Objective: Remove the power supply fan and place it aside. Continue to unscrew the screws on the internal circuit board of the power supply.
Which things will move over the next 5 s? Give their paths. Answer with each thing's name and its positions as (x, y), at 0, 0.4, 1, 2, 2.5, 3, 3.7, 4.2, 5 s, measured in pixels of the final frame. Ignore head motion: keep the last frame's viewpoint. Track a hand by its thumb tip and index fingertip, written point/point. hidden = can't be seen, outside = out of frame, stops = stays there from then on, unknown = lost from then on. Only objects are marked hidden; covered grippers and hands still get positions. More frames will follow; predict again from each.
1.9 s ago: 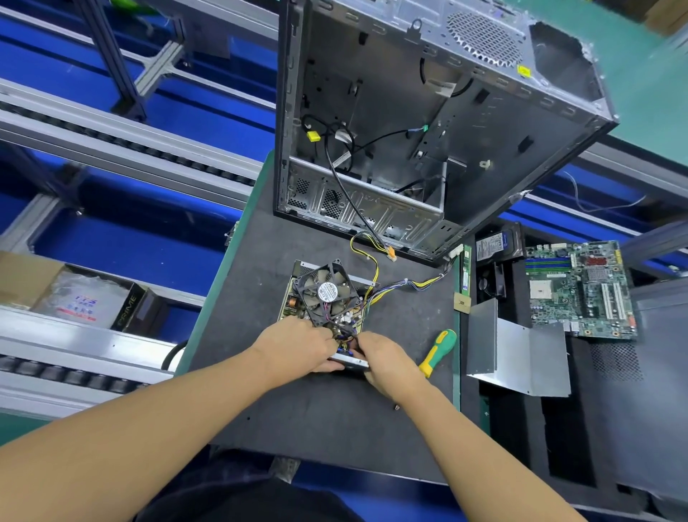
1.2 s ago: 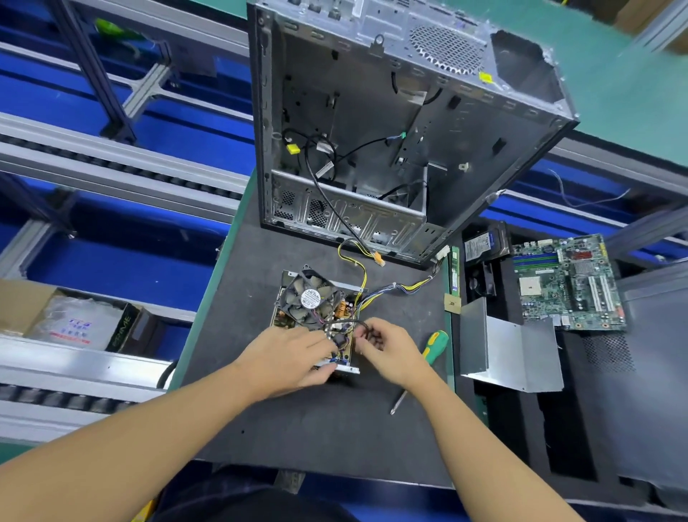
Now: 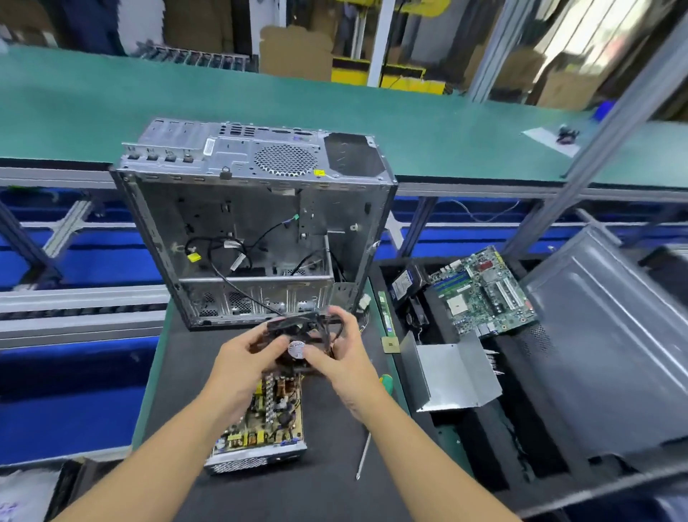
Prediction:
black cooling fan: (298, 343) (369, 337) (469, 306) (436, 318) (422, 310) (414, 311) (401, 313) stops
green and yellow screwdriver: (380, 404) (380, 404) (380, 404) (380, 404) (380, 404) (380, 404) (380, 404) (379, 402) (359, 386)
left hand: (288, 339)/(288, 325) (349, 348)/(355, 323) (405, 329)/(408, 351) (393, 342)/(393, 346) (390, 344)/(391, 346) (362, 321)/(368, 331) (244, 375)/(253, 359) (234, 371)/(247, 371) (272, 430)/(283, 407)
right hand: (299, 349)/(320, 312) (370, 353)/(375, 319) (464, 312)/(471, 291) (434, 314)/(444, 297) (441, 328)/(422, 302) (397, 285)/(388, 289) (286, 356)/(273, 360) (349, 397)/(350, 390) (357, 366)/(363, 357)

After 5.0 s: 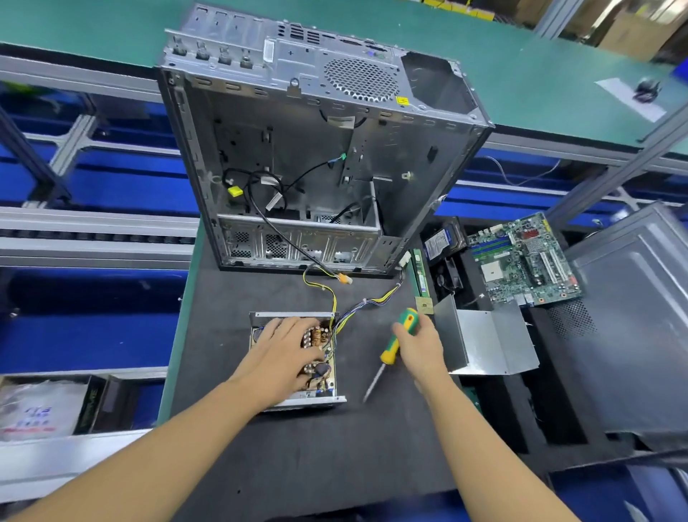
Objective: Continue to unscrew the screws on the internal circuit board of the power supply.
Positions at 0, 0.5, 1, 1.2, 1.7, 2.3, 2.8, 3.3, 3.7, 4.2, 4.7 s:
green and yellow screwdriver: (394, 344) (375, 333) (375, 328) (378, 326) (386, 328) (362, 337) (359, 340) (354, 340) (349, 357) (348, 356) (347, 364)
left hand: (309, 379)/(320, 358) (314, 382)/(318, 364) (334, 369)/(320, 368) (337, 360)/(328, 351) (322, 359)/(342, 358) (317, 379)/(337, 359) (311, 384)/(333, 362) (309, 386)/(332, 363) (312, 388)/(326, 366) (317, 378)/(320, 366) (328, 374)/(334, 368)
right hand: (396, 325)/(402, 316) (375, 316)/(381, 301) (376, 312)/(382, 298) (380, 310)/(387, 295) (386, 312)/(392, 292) (361, 335)/(363, 311) (360, 339)/(362, 314) (349, 340)/(356, 315) (337, 368)/(349, 346) (332, 361)/(342, 351) (341, 348)/(350, 341)

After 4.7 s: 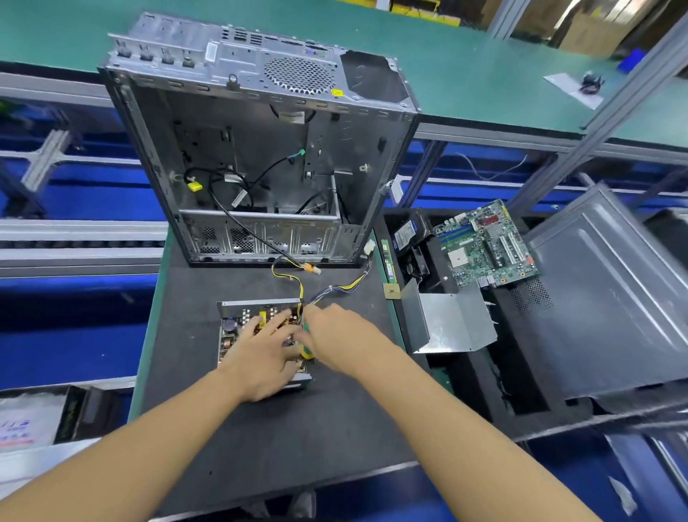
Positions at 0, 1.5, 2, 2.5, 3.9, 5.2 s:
left hand: (294, 356)/(303, 352) (290, 356)/(294, 359) (288, 355)/(284, 365) (289, 357)/(293, 359) stops
right hand: (302, 326)/(312, 321) (300, 334)/(305, 313) (304, 342)/(285, 328) (300, 337)/(298, 314) (322, 326)/(293, 322) (306, 328)/(286, 310)

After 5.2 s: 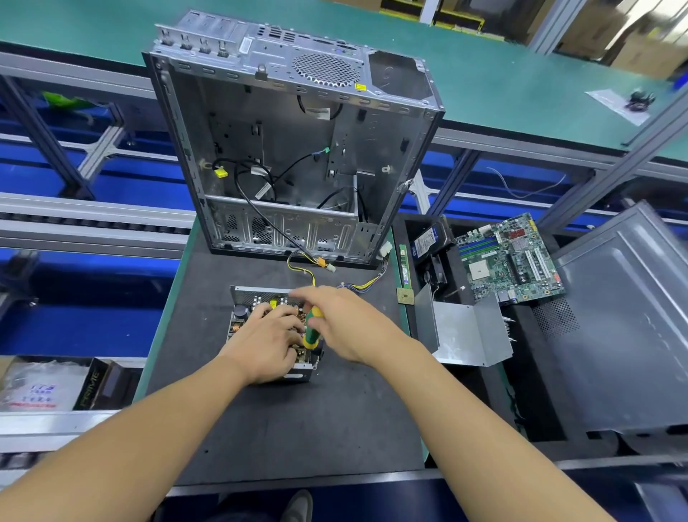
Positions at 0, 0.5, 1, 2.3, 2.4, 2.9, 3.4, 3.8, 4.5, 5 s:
right hand: (310, 316)/(294, 298) (323, 320)/(299, 308) (311, 319)/(294, 295) (324, 318)/(304, 302) (329, 316)/(299, 310) (318, 316)/(300, 297) (332, 322)/(296, 311) (313, 317)/(310, 297) (315, 318)/(298, 299) (321, 324)/(295, 316)

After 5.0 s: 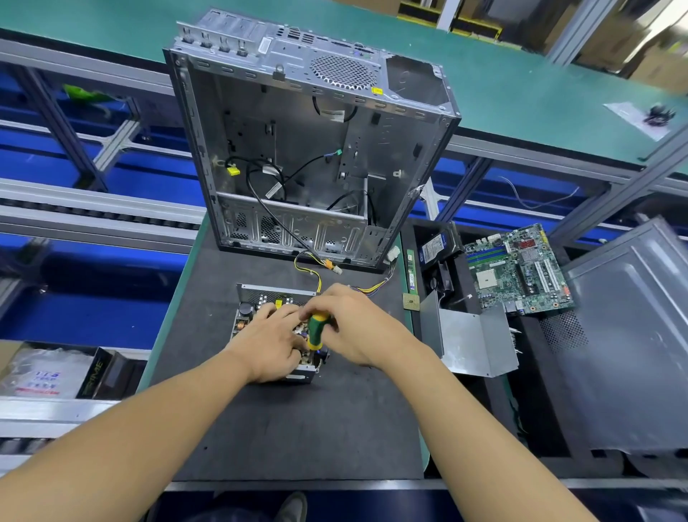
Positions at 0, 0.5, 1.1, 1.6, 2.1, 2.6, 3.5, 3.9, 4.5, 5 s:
green and yellow screwdriver: (315, 333) (318, 331) (317, 341) (317, 333) (322, 334) (323, 335) (332, 323) (360, 308) (387, 334) (370, 364)
left hand: (298, 348)/(306, 350) (298, 348)/(309, 349) (299, 349)/(305, 355) (310, 352)/(299, 347) (310, 358)/(305, 354) (314, 349)/(307, 347) (315, 350)/(319, 330) (313, 355)/(305, 351) (356, 329)/(356, 327) (358, 381)/(353, 380)
right hand: (326, 326)/(300, 317) (339, 325)/(312, 317) (311, 320)/(293, 314) (327, 327)/(307, 311) (341, 327)/(309, 318) (343, 327)/(309, 318) (353, 312)/(325, 302) (381, 298)/(362, 283) (387, 338)/(403, 337) (368, 383)/(375, 367)

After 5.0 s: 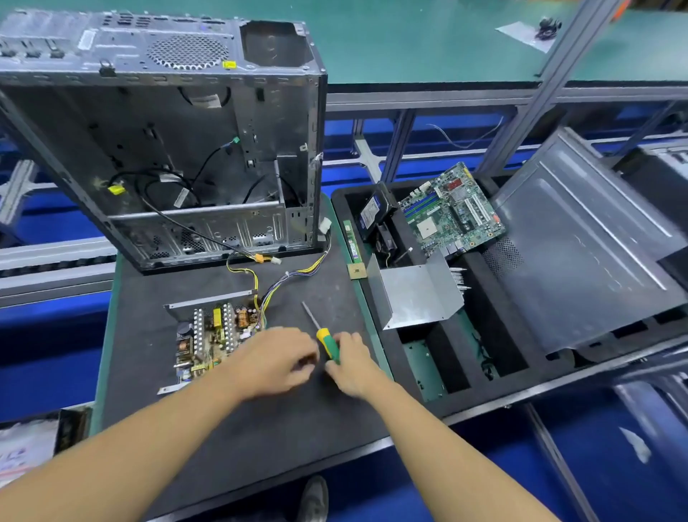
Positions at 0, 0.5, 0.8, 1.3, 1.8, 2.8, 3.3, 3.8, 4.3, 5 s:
open power supply with circuit board: (213, 339) (213, 339) (214, 345) (237, 343) (238, 343) (234, 343) (242, 340) (235, 342) stops
green and yellow screwdriver: (328, 342) (332, 335) (314, 297) (241, 289) (202, 333) (185, 358) (170, 377) (165, 370) (232, 328) (223, 337)
left hand: (310, 363)/(307, 364) (306, 344)/(315, 340) (252, 335)/(246, 295) (251, 382)/(235, 301) (206, 356)/(173, 313) (214, 400)/(186, 339) (217, 398)/(208, 358) (217, 397)/(189, 339) (222, 377)/(196, 366) (224, 386)/(202, 375)
right hand: (329, 361)/(335, 343) (334, 350)/(336, 334) (317, 300)/(316, 291) (236, 271)/(249, 255) (193, 327)/(193, 310) (176, 365)/(169, 342) (180, 389)/(156, 378) (145, 380)/(169, 356) (223, 311)/(245, 305) (219, 321)/(237, 316)

